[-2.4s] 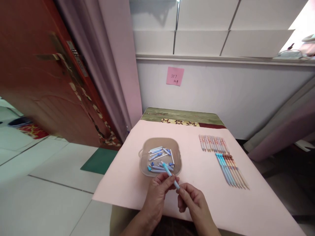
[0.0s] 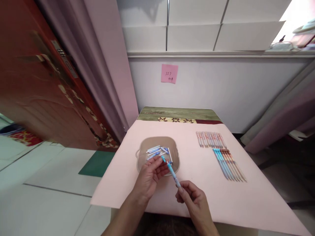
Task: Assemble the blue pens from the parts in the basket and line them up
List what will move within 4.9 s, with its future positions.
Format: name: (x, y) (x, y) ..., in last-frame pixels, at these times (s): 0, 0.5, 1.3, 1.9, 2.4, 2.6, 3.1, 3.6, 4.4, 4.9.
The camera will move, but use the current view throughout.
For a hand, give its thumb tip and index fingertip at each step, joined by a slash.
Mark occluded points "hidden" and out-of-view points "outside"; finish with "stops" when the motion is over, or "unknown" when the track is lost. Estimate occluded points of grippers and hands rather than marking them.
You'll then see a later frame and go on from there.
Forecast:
light blue pen with turquoise top: (174, 176) (174, 177) (176, 172) (216, 158) (216, 158) (216, 158) (214, 160) stops
small turquoise pen cap: (163, 158) (165, 160) (172, 159) hidden hidden hidden hidden hidden hidden hidden
left hand: (163, 159)/(163, 157) (165, 160)/(163, 158) (172, 168)/(170, 166) (174, 195)/(171, 200) (174, 195)/(171, 201) (175, 195)/(171, 200) (159, 183)/(158, 187) (139, 170)/(138, 172) (136, 168)/(135, 170) (134, 167)/(133, 165)
right hand: (180, 188)/(176, 190) (180, 189)/(177, 191) (182, 187)/(181, 186) (220, 165)/(220, 167) (220, 164)/(221, 166) (220, 164)/(221, 166) (209, 159)/(211, 160) (162, 150)/(161, 151) (157, 147)/(157, 149) (163, 144)/(163, 143)

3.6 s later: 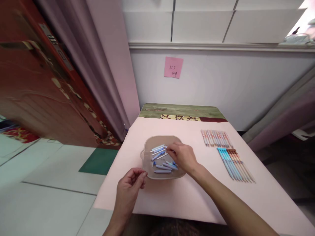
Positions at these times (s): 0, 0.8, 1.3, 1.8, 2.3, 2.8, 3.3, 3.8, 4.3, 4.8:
pale blue lower pen barrel: hidden hidden (163, 140) (184, 143) (186, 143) (170, 151) (168, 150) hidden hidden hidden
blue upper pen barrel: hidden hidden hidden hidden hidden (150, 143) (151, 145) (154, 146) (162, 147) (164, 146)
left hand: (146, 173)/(144, 174) (143, 171)/(142, 173) (141, 169)/(139, 167) (171, 163)/(174, 165) (169, 162)/(172, 164) (152, 145)/(151, 143) (154, 145)/(153, 145) (155, 151)/(155, 148) (159, 151)/(163, 148) (163, 150)/(164, 149)
right hand: (169, 150)/(168, 152) (162, 146)/(162, 148) (169, 143)/(168, 142) (185, 149)/(185, 148) (189, 149)/(187, 148) (176, 155)/(174, 155) (171, 149)/(170, 151) (166, 144)/(165, 147) (166, 146)/(166, 145) (169, 145)/(170, 147)

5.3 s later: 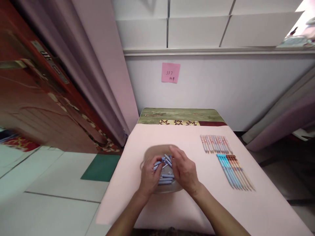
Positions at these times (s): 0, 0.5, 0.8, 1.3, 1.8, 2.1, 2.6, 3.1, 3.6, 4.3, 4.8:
blue upper pen barrel: (163, 160) (158, 156) (154, 155) (154, 159) (149, 159) (149, 160) (144, 161) (147, 159) (161, 160) (163, 162) (149, 161)
left hand: (163, 163)/(164, 161) (160, 159)/(159, 156) (155, 154)/(152, 149) (154, 159)/(153, 156) (153, 162)/(152, 160) (153, 161)/(149, 159) (144, 160)/(144, 156) (146, 159)/(149, 155) (158, 160)/(159, 159) (161, 161)/(162, 161) (148, 161)/(150, 158)
right hand: (175, 161)/(168, 149) (173, 160)/(172, 148) (171, 160)/(168, 159) (170, 160)/(168, 163) (176, 164)/(174, 165) (172, 171)/(171, 172) (154, 173)/(154, 174) (156, 168)/(156, 169) (169, 163)/(167, 162) (172, 162)/(173, 160) (177, 159)/(176, 161)

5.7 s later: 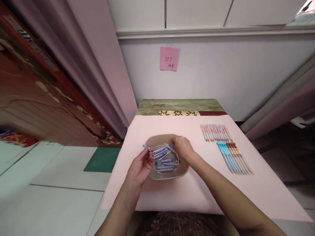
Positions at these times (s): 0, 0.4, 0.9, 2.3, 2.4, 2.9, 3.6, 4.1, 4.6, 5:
pale blue lower pen barrel: (167, 145) (166, 143) hidden (172, 143) (173, 146) (172, 154) (172, 154) (172, 152) (179, 156) (179, 157)
blue upper pen barrel: (147, 147) (143, 148) (141, 149) (150, 146) (149, 145) (140, 138) (147, 140) (156, 144) (156, 146) (159, 147)
white pen refill: hidden hidden hidden (159, 143) (159, 146) (155, 143) (161, 147) (165, 145) (164, 149) hidden
left hand: (148, 150)/(150, 148) (144, 150)/(146, 147) (143, 151)/(144, 149) (152, 146)/(154, 146) (152, 145)/(153, 145) (141, 139)/(143, 138) (148, 141)/(151, 139) (158, 145)/(161, 144) (161, 147)/(161, 146) (165, 149)/(165, 148)
right hand: (175, 143)/(174, 145) (171, 145)/(171, 145) (171, 147)/(169, 149) (167, 149)/(168, 151) (165, 152)/(167, 155) (176, 158)/(175, 160) (175, 157)/(174, 159) (175, 155)/(174, 156) (179, 159)/(177, 157) (179, 160)/(177, 156)

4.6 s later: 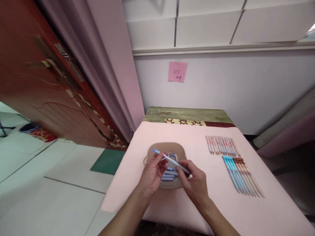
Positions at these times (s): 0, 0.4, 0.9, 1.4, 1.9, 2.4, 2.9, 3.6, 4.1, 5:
pale blue lower pen barrel: (179, 166) (179, 167) (180, 167) (176, 165) (175, 167) (173, 167) (169, 167) (173, 164) (170, 156) hidden
blue upper pen barrel: (158, 153) (161, 154) (164, 156) (160, 155) (160, 156) (160, 156) (159, 154) (151, 149) (157, 154) (161, 154)
left hand: (163, 154)/(163, 153) (166, 156)/(167, 156) (169, 157)/(169, 156) (166, 159)/(166, 157) (166, 159)/(165, 157) (169, 161)/(166, 159) (164, 157)/(165, 155) (156, 152)/(156, 151) (157, 154)/(158, 153) (162, 158)/(163, 154)
right hand: (179, 169)/(178, 166) (179, 169)/(178, 166) (179, 168)/(178, 166) (178, 169)/(180, 169) (176, 171)/(179, 171) (175, 172)/(174, 167) (174, 166)/(167, 175) (172, 165)/(174, 169) (172, 159)/(175, 161) (171, 156)/(167, 158)

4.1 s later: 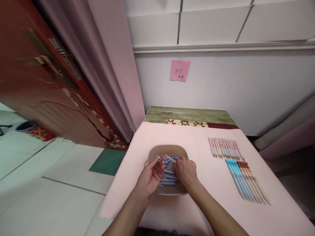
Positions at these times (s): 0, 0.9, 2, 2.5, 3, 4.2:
blue upper pen barrel: (159, 159) (164, 160) (150, 160) (150, 162) (149, 163) (164, 166)
left hand: (159, 158)/(160, 157) (165, 163)/(166, 160) (152, 162)/(148, 154) (152, 163)/(148, 155) (150, 164)/(147, 155) (166, 167)/(167, 164)
right hand: (174, 163)/(177, 165) (174, 162)/(170, 162) (174, 182)/(171, 182) (163, 176)/(162, 179) (159, 177)/(157, 175) (176, 163)/(176, 163)

